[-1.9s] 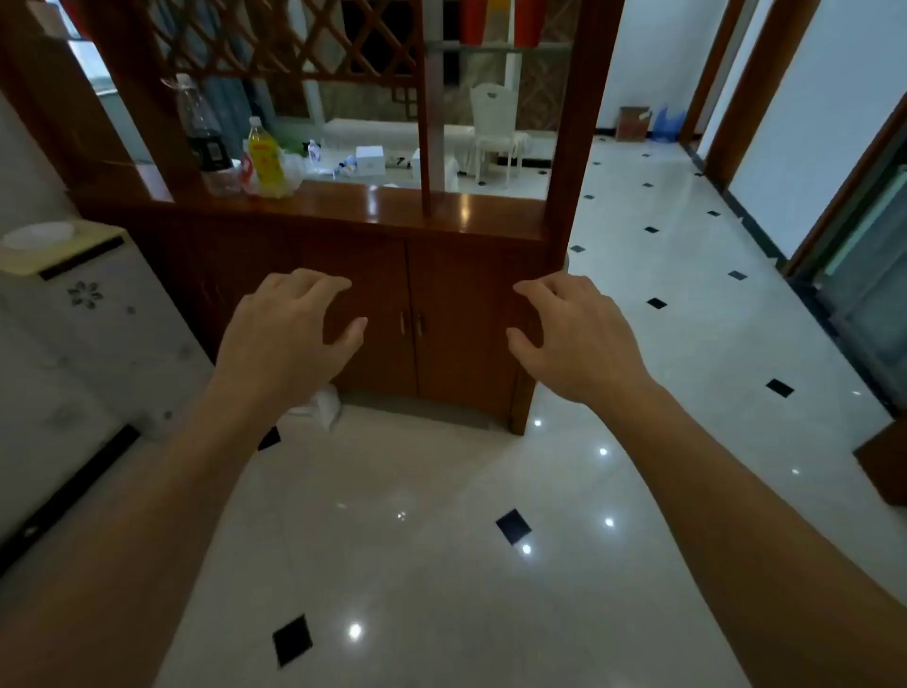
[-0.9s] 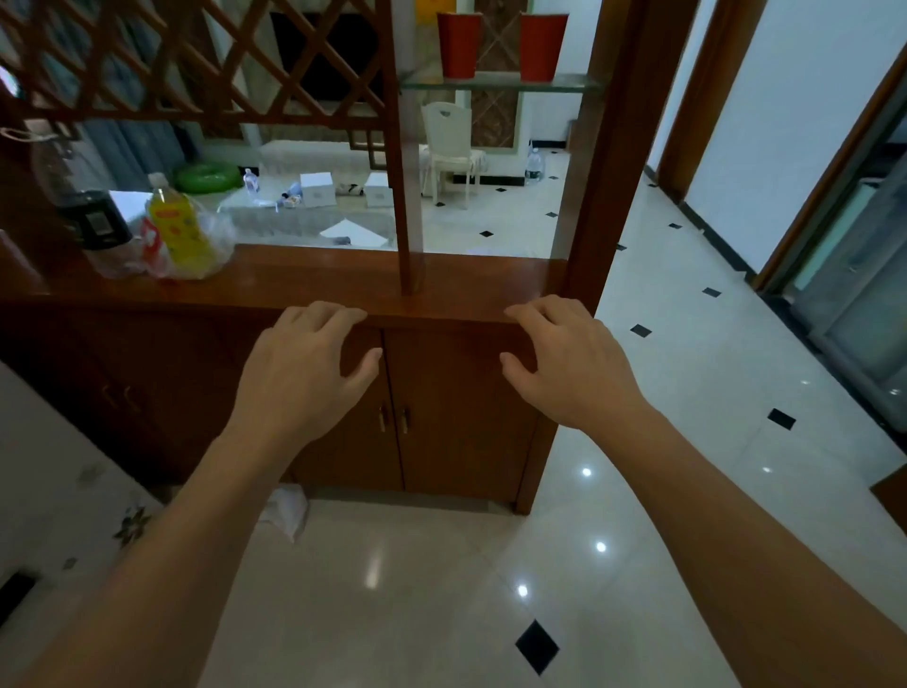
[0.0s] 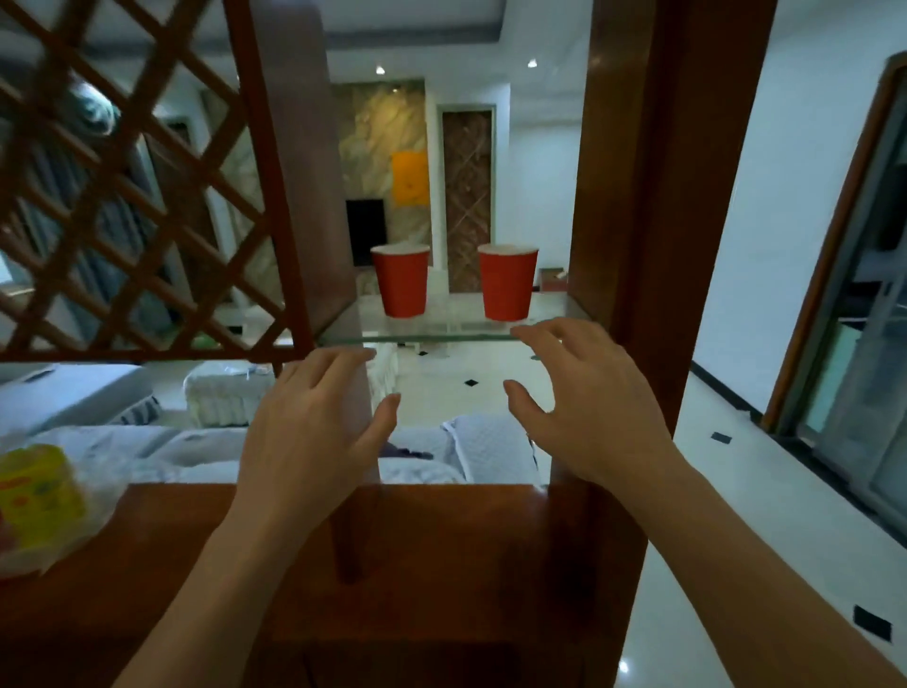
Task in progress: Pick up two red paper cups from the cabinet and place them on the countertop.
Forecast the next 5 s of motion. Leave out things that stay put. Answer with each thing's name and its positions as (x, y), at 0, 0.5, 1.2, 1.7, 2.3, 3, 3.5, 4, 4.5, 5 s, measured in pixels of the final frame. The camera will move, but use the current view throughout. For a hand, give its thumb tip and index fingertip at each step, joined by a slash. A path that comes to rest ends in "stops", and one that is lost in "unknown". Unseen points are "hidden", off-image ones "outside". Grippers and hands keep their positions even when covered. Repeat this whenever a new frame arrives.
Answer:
red paper cup: (401, 279) (401, 279) (407, 280) (359, 309) (248, 482) hidden hidden hidden hidden hidden
red paper cup: (507, 281) (507, 281) (506, 279) (521, 297) (426, 447) outside hidden hidden hidden hidden
left hand: (396, 400)/(370, 356) (401, 294)/(371, 251) (428, 273)/(394, 250) (381, 309)/(347, 269) (270, 495)/(235, 442) unknown
right hand: (511, 382)/(521, 333) (490, 301)/(539, 255) (476, 276)/(520, 247) (491, 303)/(542, 253) (394, 465)/(435, 410) outside unknown

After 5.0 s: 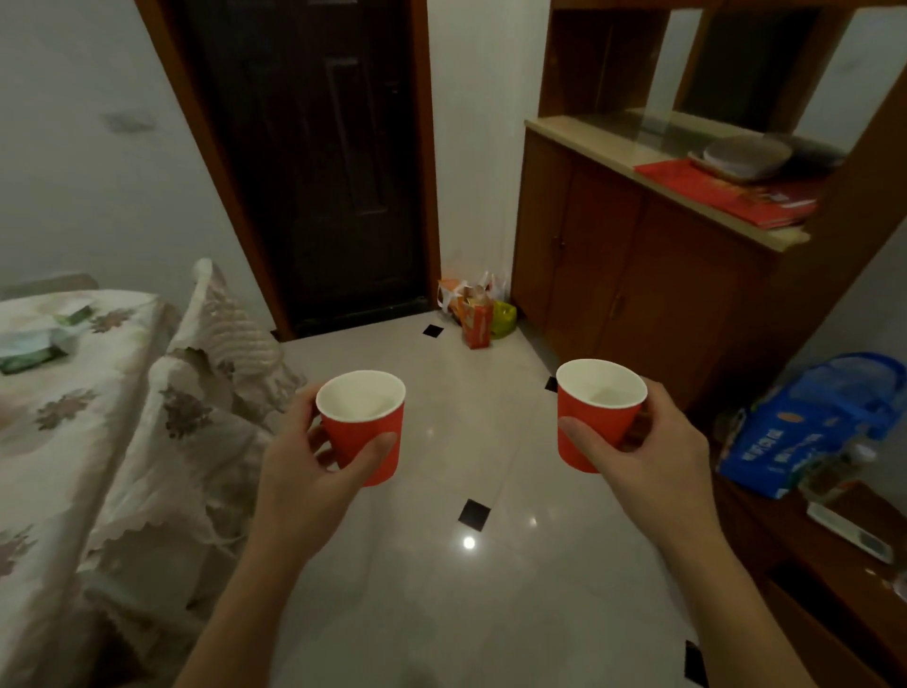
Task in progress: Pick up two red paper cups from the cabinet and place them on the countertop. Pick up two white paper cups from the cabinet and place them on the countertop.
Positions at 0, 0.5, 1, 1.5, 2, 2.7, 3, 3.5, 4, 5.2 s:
red paper cup: (363, 426) (383, 227) (425, 172) (487, 125) (509, 113) (593, 99) (618, 102) (639, 111) (643, 118) (629, 107)
red paper cup: (597, 413) (517, 229) (518, 180) (556, 131) (568, 116) (633, 110) (653, 119) (664, 120) (665, 124) (659, 129)
left hand: (389, 449)/(342, 383) (396, 254)/(371, 226) (432, 198)/(416, 176) (491, 145)/(480, 130) (512, 127)/(503, 119) (596, 119)/(600, 108) (620, 123)/(626, 112) (642, 132)/(648, 119) (641, 138)/(647, 132) (613, 152)/(635, 150)
right hand: (571, 432)/(617, 368) (501, 239)/(535, 213) (507, 188)/(534, 173) (547, 137)/(568, 128) (560, 124)/(580, 114) (628, 124)/(649, 120) (647, 131)/(674, 131) (655, 134)/(680, 134) (653, 140)/(682, 137) (599, 175)/(614, 175)

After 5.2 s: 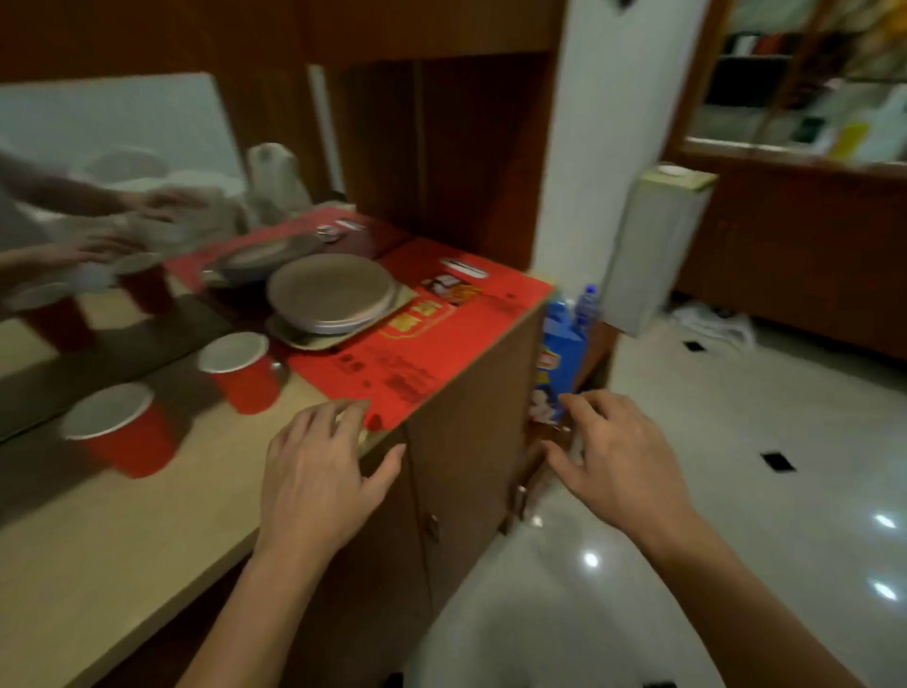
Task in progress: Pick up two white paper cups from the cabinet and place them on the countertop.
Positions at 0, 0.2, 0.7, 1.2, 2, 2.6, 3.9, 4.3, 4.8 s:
left hand: (394, 452)/(363, 413) (521, 456)/(491, 408) (825, 454)/(788, 402) outside outside outside outside outside outside
right hand: (549, 452)/(567, 413) (707, 498)/(733, 456) outside outside outside outside outside outside outside

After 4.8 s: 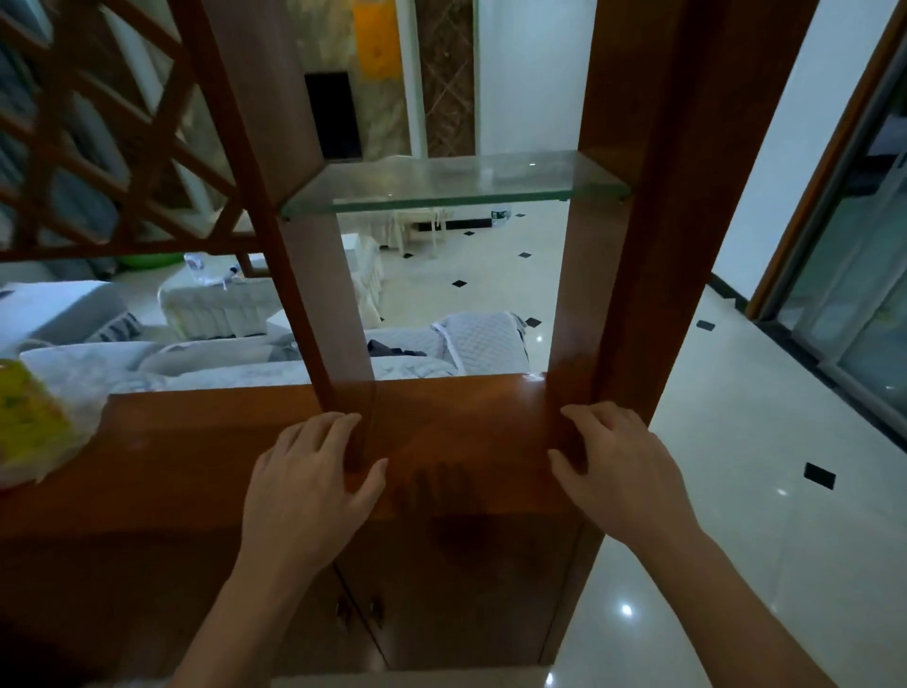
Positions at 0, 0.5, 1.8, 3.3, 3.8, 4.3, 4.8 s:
white paper cup: hidden outside outside (339, 136) (240, 315) outside hidden
white paper cup: hidden hidden outside (545, 85) (400, 275) outside outside
left hand: (389, 462)/(358, 415) (325, 224)/(290, 171) outside (368, 108)/(311, 53) (260, 312)/(205, 260) outside unknown
right hand: (548, 451)/(564, 412) (548, 210)/(573, 159) outside (521, 84)/(541, 27) (370, 285)/(397, 225) outside outside

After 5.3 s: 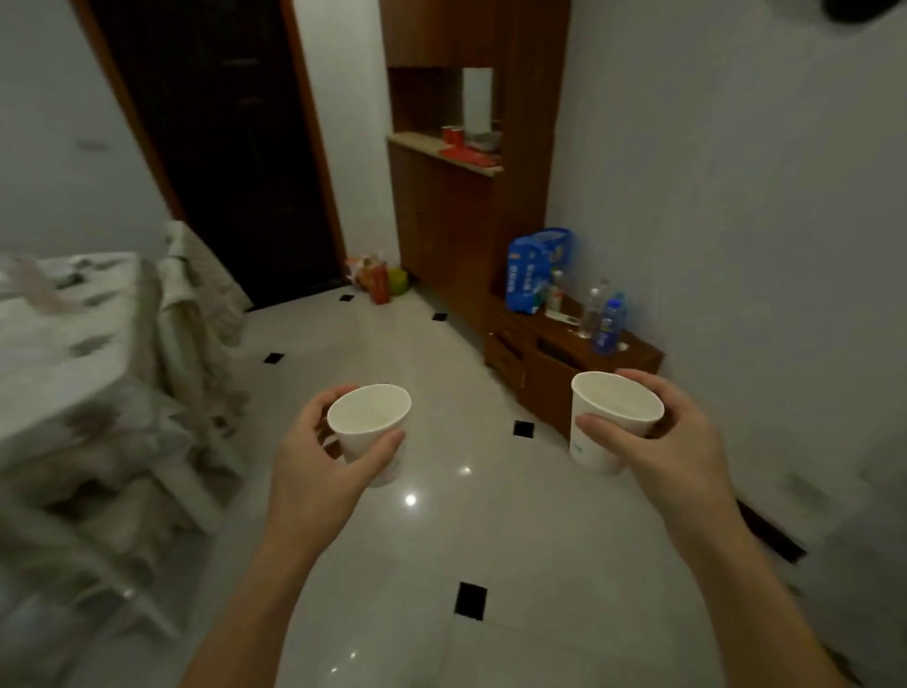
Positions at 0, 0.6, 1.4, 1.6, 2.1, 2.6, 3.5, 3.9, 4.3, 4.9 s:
white paper cup: (371, 431) (223, 301) (298, 212) (308, 200) (306, 175) (310, 158) (335, 138) (330, 130) (345, 126) (397, 116)
white paper cup: (611, 421) (381, 281) (383, 201) (385, 189) (367, 169) (360, 155) (372, 136) (366, 130) (377, 123) (420, 119)
left hand: (401, 443)/(363, 391) (244, 315)/(224, 290) (307, 219)/(291, 209) (317, 208)/(300, 195) (313, 181)/(300, 175) (316, 166)/(307, 159) (339, 144)/(331, 139) (335, 136)/(328, 131) (350, 134)/(346, 128) (401, 125)/(403, 122)
right hand: (585, 432)/(616, 369) (369, 288)/(400, 261) (376, 204)/(391, 196) (380, 192)/(394, 186) (362, 171)/(374, 167) (355, 158)/(368, 154) (369, 138)/(377, 136) (364, 133)/(372, 129) (375, 127)/(385, 124) (419, 127)/(429, 121)

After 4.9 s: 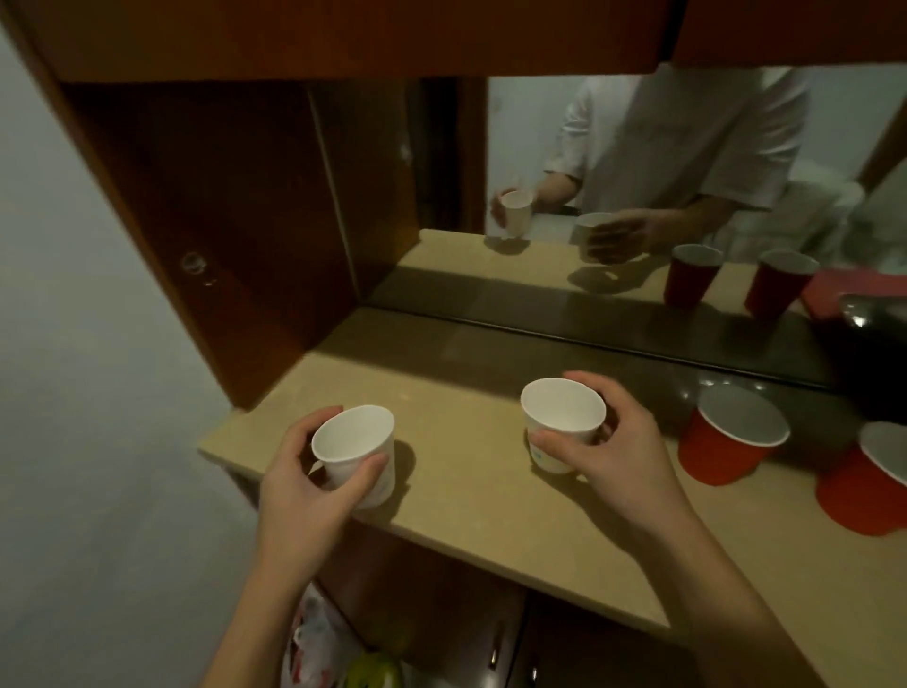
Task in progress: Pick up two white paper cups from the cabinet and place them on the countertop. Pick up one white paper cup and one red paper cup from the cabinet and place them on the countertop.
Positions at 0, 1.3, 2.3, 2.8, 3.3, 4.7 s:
white paper cup: (357, 454) (493, 363) (506, 385) hidden hidden hidden
white paper cup: (561, 423) (599, 392) (608, 409) hidden hidden hidden
left hand: (383, 468)/(347, 413) (517, 414)/(501, 347) (610, 580)/(608, 507) outside unknown
right hand: (531, 446)/(560, 382) (570, 421)/(614, 396) outside/(902, 685) unknown

